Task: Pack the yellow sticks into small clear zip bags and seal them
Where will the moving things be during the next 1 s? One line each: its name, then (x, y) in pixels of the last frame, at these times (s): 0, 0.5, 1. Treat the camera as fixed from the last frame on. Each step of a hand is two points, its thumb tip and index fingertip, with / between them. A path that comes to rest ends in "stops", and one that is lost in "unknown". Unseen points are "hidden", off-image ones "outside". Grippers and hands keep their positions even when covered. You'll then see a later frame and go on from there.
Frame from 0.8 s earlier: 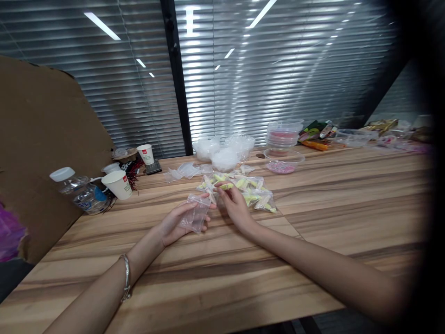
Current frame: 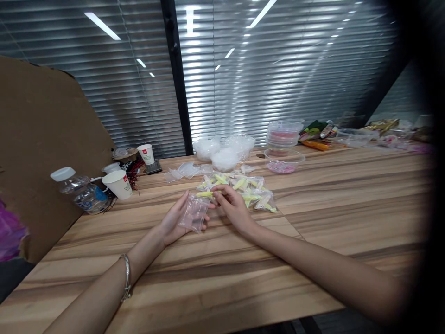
yellow stick: (206, 194) (204, 202) (204, 216)
left hand: (190, 192)/(210, 199) (195, 196)/(212, 200) (198, 199)/(213, 202)
right hand: (217, 192)/(213, 192) (214, 197)/(218, 190) (211, 201)/(212, 198)

